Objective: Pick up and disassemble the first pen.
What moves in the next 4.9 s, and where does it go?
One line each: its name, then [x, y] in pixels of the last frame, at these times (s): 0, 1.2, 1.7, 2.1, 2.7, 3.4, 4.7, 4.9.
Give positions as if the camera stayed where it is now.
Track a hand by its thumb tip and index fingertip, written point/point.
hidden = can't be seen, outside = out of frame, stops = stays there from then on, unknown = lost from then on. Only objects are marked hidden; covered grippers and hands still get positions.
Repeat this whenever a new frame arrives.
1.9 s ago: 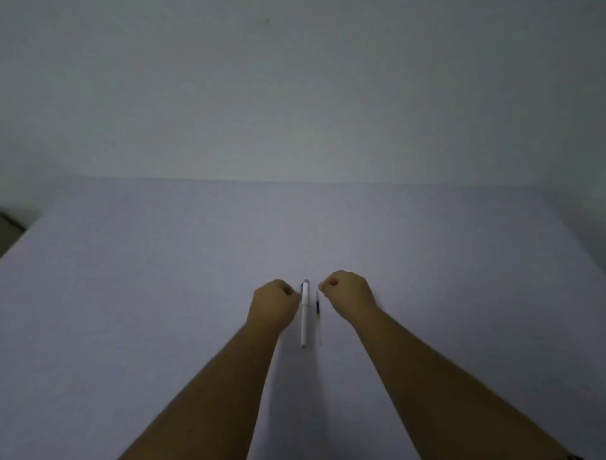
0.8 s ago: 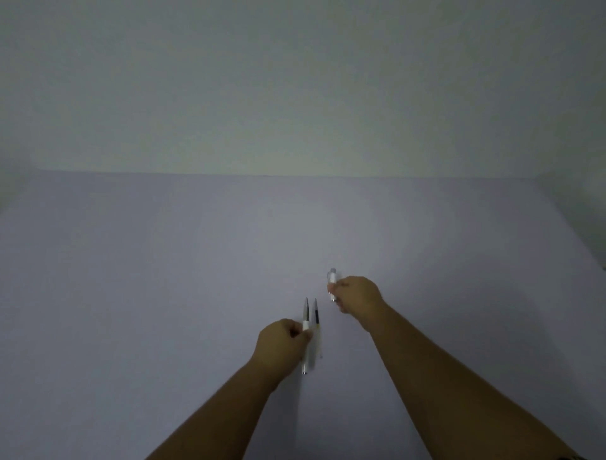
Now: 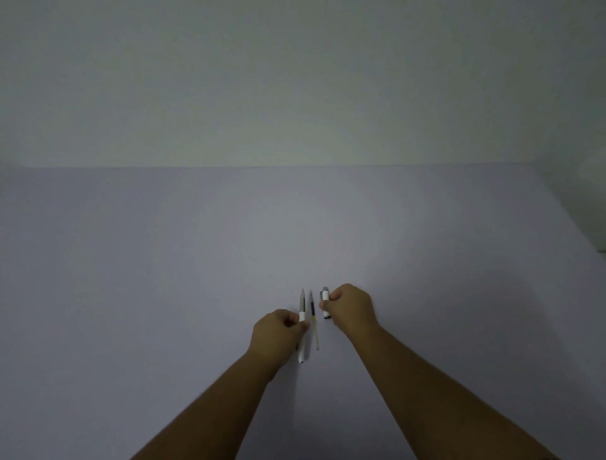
white pen barrel: [301, 338] [296, 324] [293, 324] [318, 326] [321, 326] [317, 327] [320, 333] [321, 333]
silver pen tip section: [302, 301] [305, 286] [306, 285] [327, 286] stops
left hand: [306, 320]/[305, 324] [303, 300]/[305, 311] [300, 299]/[301, 309] [318, 302]/[320, 312] [320, 301]/[321, 311] [318, 302]/[319, 311] [321, 304]/[322, 314] [322, 305]/[323, 313]
right hand: [320, 300]/[328, 304] [299, 287]/[295, 286] [295, 280]/[298, 283] [316, 284]/[315, 278] [316, 284]/[321, 285] [317, 287]/[317, 283] [325, 286]/[321, 266] [319, 287]/[319, 269]

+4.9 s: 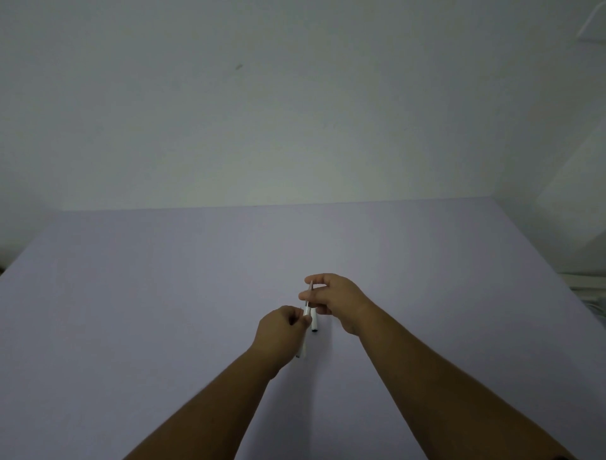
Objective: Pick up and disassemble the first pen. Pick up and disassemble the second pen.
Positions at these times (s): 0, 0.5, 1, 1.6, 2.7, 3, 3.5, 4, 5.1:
white pen barrel: [303, 332] [299, 334] [292, 338] [293, 340] [296, 339] [296, 338] [290, 335] [279, 343] [289, 323]
silver pen tip section: [310, 292] [334, 296] [323, 320] stops
white ink cartridge: hidden [302, 293] [293, 293] [294, 298] [334, 318] [331, 317] [328, 319] [329, 330] [329, 330]
clear and dark ink cartridge: [304, 335] [304, 335] [304, 335] [304, 335] [304, 335] [304, 335] [304, 335] [303, 334] [303, 288]
left hand: [304, 310]/[307, 318] [301, 313]/[301, 319] [294, 317]/[295, 326] [295, 320]/[296, 328] [297, 320]/[297, 327] [298, 320]/[298, 326] [291, 316]/[292, 325] [280, 322]/[282, 329] [290, 320]/[289, 326]
right hand: [302, 295]/[302, 282] [332, 299]/[330, 292] [324, 323]/[326, 321] [327, 304]/[327, 308] [331, 312]/[335, 315] [329, 312]/[333, 317] [336, 309]/[335, 313] [305, 338]/[312, 338] [296, 305]/[293, 299]

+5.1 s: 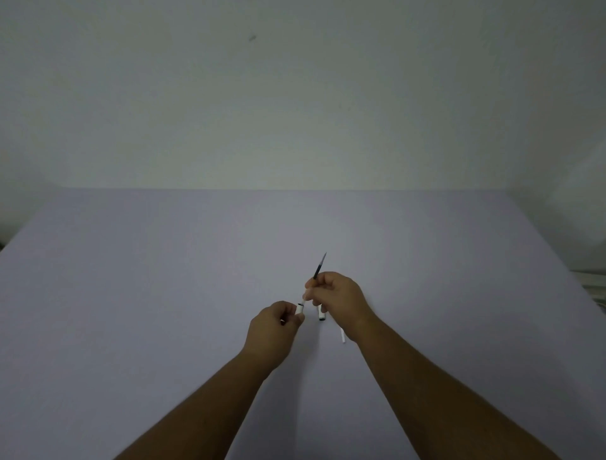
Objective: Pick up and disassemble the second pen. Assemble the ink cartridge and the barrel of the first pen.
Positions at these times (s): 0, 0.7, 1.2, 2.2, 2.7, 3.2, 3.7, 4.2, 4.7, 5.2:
white pen barrel: [298, 312] [300, 296] [287, 302] [290, 289] [301, 290] [304, 288] [315, 288] [318, 288] stops
silver pen tip section: [334, 308] [334, 308] [335, 295] [337, 263] [320, 280] [325, 274] [332, 272] [336, 270] stops
clear and dark ink cartridge: [314, 277] [311, 281] [298, 286] [305, 280] hidden hidden hidden hidden hidden hidden
left hand: [299, 309]/[298, 315] [300, 291]/[298, 289] [287, 297]/[285, 296] [289, 284]/[289, 280] [301, 282]/[300, 281] [305, 282]/[304, 283] [315, 284]/[311, 285] [321, 285]/[317, 287] [324, 286]/[318, 286] [322, 282]/[315, 281]
right hand: [306, 294]/[304, 288] [327, 263]/[323, 267] [331, 299]/[338, 305] [338, 266]/[335, 261] [315, 275]/[317, 279] [315, 275]/[316, 272] [320, 264]/[317, 268] [321, 260]/[320, 273] [324, 262]/[323, 272] [324, 264]/[319, 268]

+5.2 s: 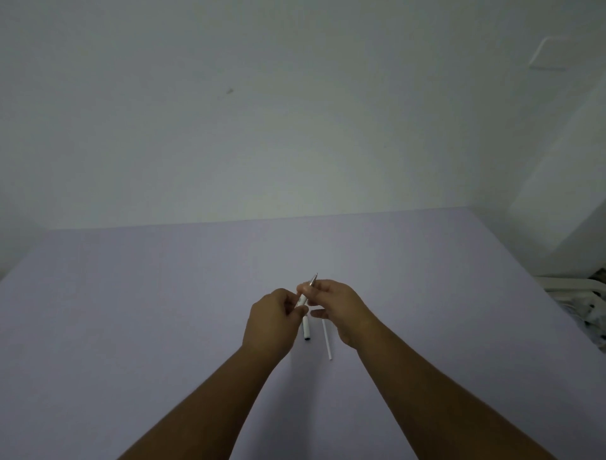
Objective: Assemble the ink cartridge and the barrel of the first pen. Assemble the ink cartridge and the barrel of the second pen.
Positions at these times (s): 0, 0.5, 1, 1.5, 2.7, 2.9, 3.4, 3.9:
white pen barrel: [299, 304] [300, 301] [283, 326] [277, 332] [300, 333] [302, 347] [310, 349] [309, 351]
white pen cap with clip: [306, 326] [306, 326] [306, 326] [299, 308] [306, 293] [303, 312] [308, 315] [306, 317]
silver pen tip section: [311, 285] [309, 282] [286, 294] [279, 298] hidden hidden hidden hidden
white ink cartridge: [327, 337] [327, 337] [327, 337] [327, 337] [327, 337] [327, 337] [324, 325] [321, 326]
left hand: [302, 299]/[295, 300] [299, 296]/[295, 301] [288, 311]/[285, 313] [280, 314]/[280, 315] [305, 313]/[302, 316] [306, 332]/[301, 327] stops
right hand: [301, 282]/[297, 287] [300, 282]/[299, 289] [310, 310]/[311, 314] [298, 308]/[302, 304] [312, 291]/[310, 290] [338, 315]/[332, 320] [326, 331]/[327, 332] [322, 331]/[323, 331]

